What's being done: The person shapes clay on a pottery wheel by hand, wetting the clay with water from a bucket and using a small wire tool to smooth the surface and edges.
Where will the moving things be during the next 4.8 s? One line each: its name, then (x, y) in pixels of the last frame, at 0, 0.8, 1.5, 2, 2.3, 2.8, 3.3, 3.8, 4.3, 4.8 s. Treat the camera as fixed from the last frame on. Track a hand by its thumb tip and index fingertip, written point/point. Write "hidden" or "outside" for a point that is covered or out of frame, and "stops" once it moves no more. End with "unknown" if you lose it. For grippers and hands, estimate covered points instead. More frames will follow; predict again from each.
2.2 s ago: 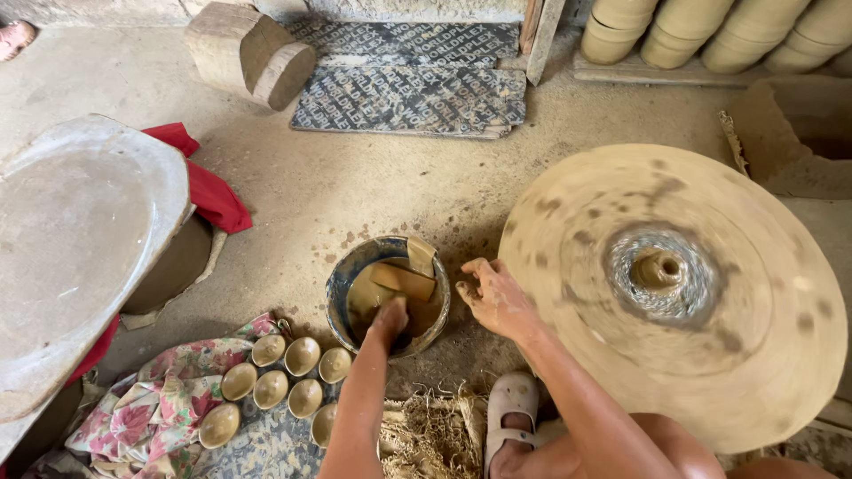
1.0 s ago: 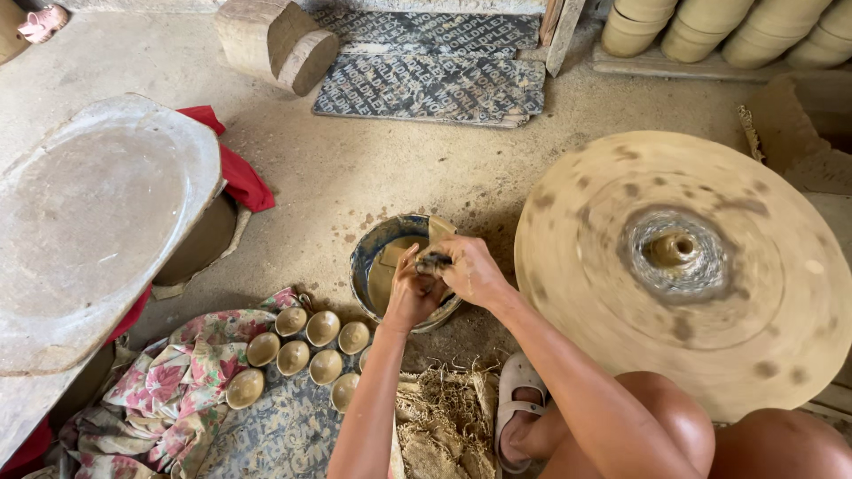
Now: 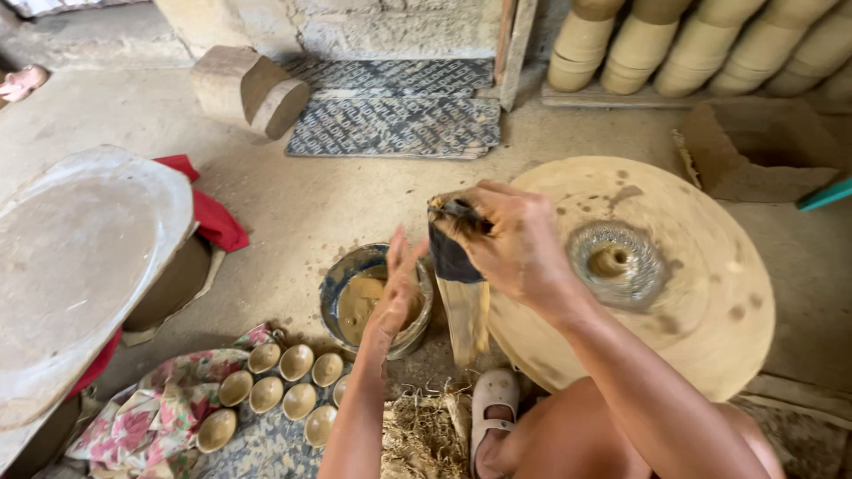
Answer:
round pottery wheel: (623, 279) (623, 279) (621, 287) (600, 299) (614, 294) (591, 296) (602, 297) (621, 289) (599, 299) (596, 294)
muddy blue and tan cloth strip: (459, 273) (585, 224) (600, 280) (606, 280) (603, 285) (603, 284) (596, 286) (600, 276) (604, 276) (604, 267)
left hand: (403, 276)/(424, 238) (569, 193)/(554, 174) (588, 259)/(597, 250) (598, 261)/(600, 250) (596, 253)/(599, 250) (602, 248)/(603, 247) (593, 252)/(602, 240) (588, 262)/(583, 246) (591, 271)/(582, 249) (591, 270)/(575, 249)
right hand: (449, 213)/(446, 201) (646, 283)/(631, 278) (731, 262)/(761, 247) (725, 390)/(710, 407) (765, 326)/(786, 325) (703, 414)/(708, 407) (755, 282)/(720, 309) (765, 260)/(784, 258) (737, 427)/(736, 420) (739, 355)/(716, 363)

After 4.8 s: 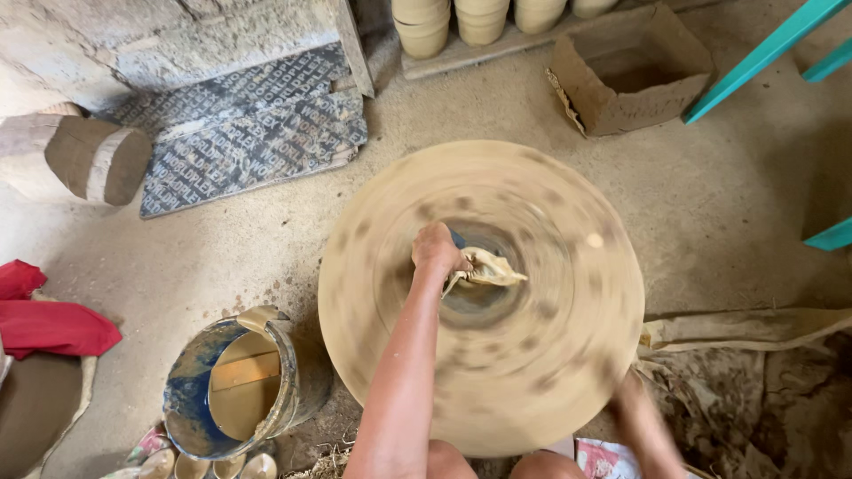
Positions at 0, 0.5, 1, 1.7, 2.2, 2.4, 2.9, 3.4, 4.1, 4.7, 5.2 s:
muddy blue and tan cloth strip: (482, 265) (488, 266) (483, 265) (484, 264) (483, 262) (483, 260) (481, 267) (478, 271) (472, 277) stops
right hand: (635, 325)/(622, 331) (637, 192)/(652, 184) (655, 299)/(679, 291) (669, 385)/(679, 361) (572, 338)/(585, 299) (563, 344)/(582, 306) (567, 341)/(584, 304) (571, 337)/(586, 304) stops

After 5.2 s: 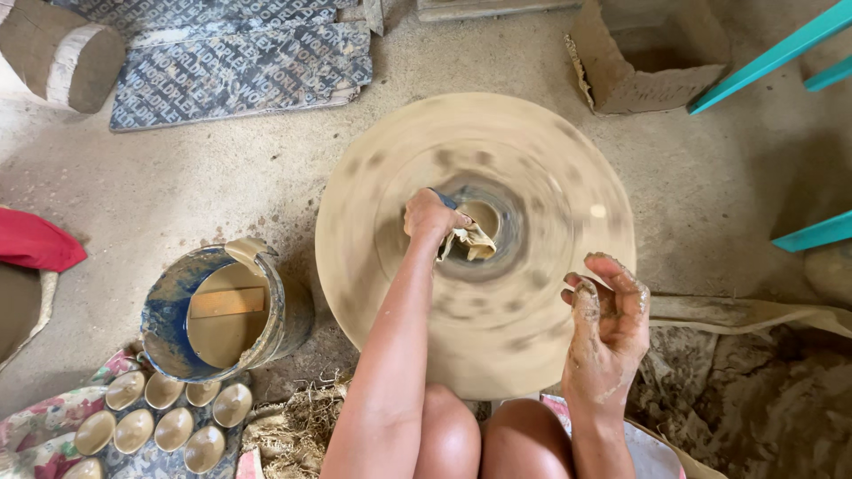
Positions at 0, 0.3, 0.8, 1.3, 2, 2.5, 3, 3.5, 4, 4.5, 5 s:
muddy blue and tan cloth strip: (467, 236) (456, 233) (185, 328) (219, 370) stops
small wet clay bowl: (477, 221) (481, 223) (481, 223) (481, 223) (481, 223) (482, 226) (482, 228) (489, 233) stops
thin cutting wire: hidden hidden hidden hidden hidden hidden hidden hidden hidden (651, 349) (487, 190)
left hand: (468, 224)/(441, 215) (457, 227)/(430, 218) (189, 311)/(149, 293) (283, 413)/(268, 412) (478, 251)/(477, 221) (485, 274)/(458, 227) (498, 277)/(472, 229) (459, 266)/(439, 218) (626, 391)/(635, 363) (621, 331)/(613, 340) (442, 193)/(432, 208)
right hand: (582, 290)/(597, 263) (660, 296)/(676, 287) (611, 335)/(582, 307) (586, 333)/(560, 308) (597, 341)/(575, 316) (602, 334)/(585, 310) (578, 347)/(566, 332) (644, 361)/(641, 354) (620, 419)/(605, 410) (704, 388)/(702, 357) (528, 174)/(541, 179)

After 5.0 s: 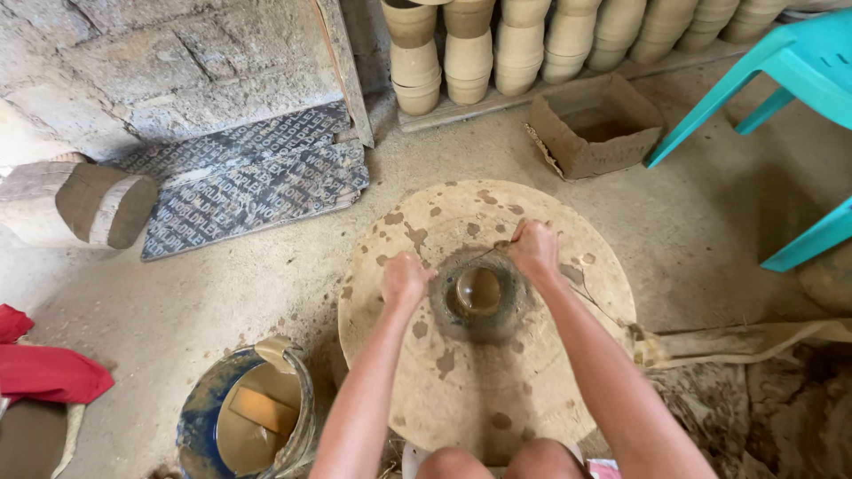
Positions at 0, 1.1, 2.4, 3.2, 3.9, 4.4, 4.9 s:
small wet clay bowl: (478, 290) (478, 290) outside outside outside hidden hidden
thin cutting wire: (470, 258) (625, 355) hidden hidden hidden hidden hidden
left hand: (433, 266)/(426, 281) (606, 368)/(589, 372) outside outside outside unknown
right hand: (502, 240)/(513, 243) (637, 367)/(648, 343) (318, 423)/(328, 371) (372, 394)/(365, 352) outside outside outside

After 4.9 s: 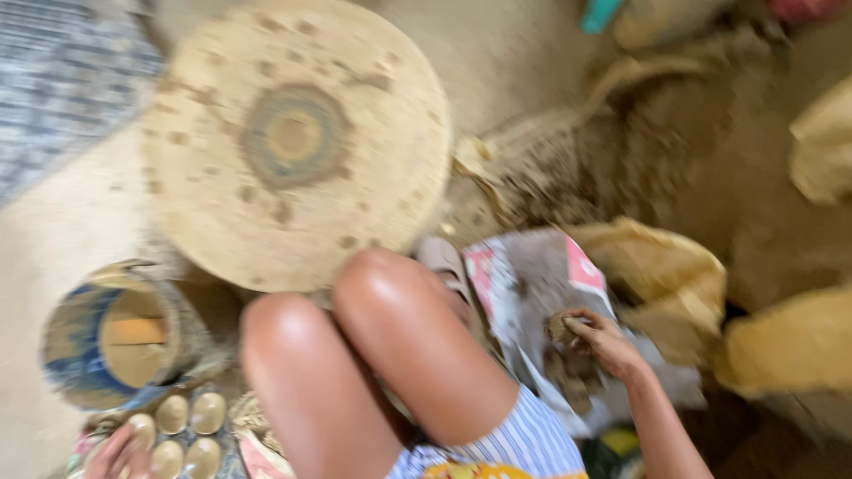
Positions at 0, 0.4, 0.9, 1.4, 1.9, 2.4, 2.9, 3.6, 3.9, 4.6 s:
round pottery wheel: (296, 144) (296, 144) (308, 160) (311, 158) (304, 153) (304, 153) (304, 153) (304, 153) (307, 148) (319, 159)
lump of clay: (563, 329) (271, 127) (265, 126) (288, 119) (292, 122) (286, 121) (275, 123) (282, 120) (288, 125) (293, 124)
left hand: (179, 439)/(171, 427) (148, 235)/(139, 215) (318, 124)/(314, 103) (327, 124)/(280, 86) (321, 122)/(275, 85) (309, 119)/(296, 66) (281, 60)/(237, 24) (315, 92)/(285, 52) (285, 126)/(275, 120) (293, 129)/(291, 121)
right hand: (569, 318)/(561, 315) (299, 147)/(287, 116) (395, 58)/(427, 22) (436, 130)/(471, 137) (502, 218)/(507, 217) (506, 193)/(509, 186) (522, 191)/(527, 188) (492, 142)/(490, 138) (441, 69)/(453, 66) (459, 231)/(458, 230)

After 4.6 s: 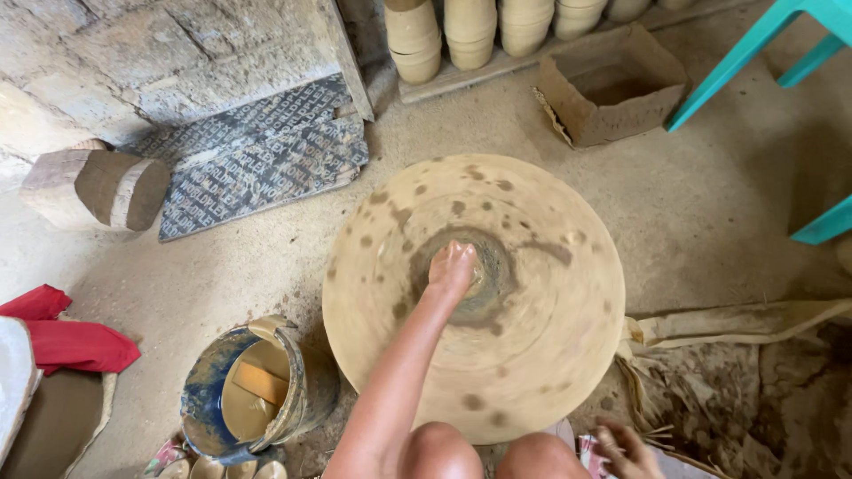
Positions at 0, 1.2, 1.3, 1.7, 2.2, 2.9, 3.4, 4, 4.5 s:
muddy blue and tan cloth strip: (240, 447) (240, 447) (240, 447) (240, 447) (240, 447) (240, 447) (240, 447) (167, 391) (276, 396)
lump of clay: (470, 273) (467, 277) (469, 279) (466, 278) (469, 283) (462, 271) (443, 271) stops
left hand: (463, 267)/(464, 258) (461, 268)/(466, 268) (463, 269)/(466, 269) (465, 270)/(468, 269) (464, 273)/(466, 271) (460, 280)/(454, 277) (312, 431)/(287, 412) (176, 382)/(154, 359) (298, 384)/(293, 379)
right hand: (592, 428)/(587, 419) (628, 273)/(638, 265) (590, 225)/(614, 210) (590, 356)/(598, 362) (616, 227)/(606, 257) (662, 423)/(665, 404) (614, 347)/(616, 312) (269, 315)/(273, 294) (279, 322)/(284, 311)

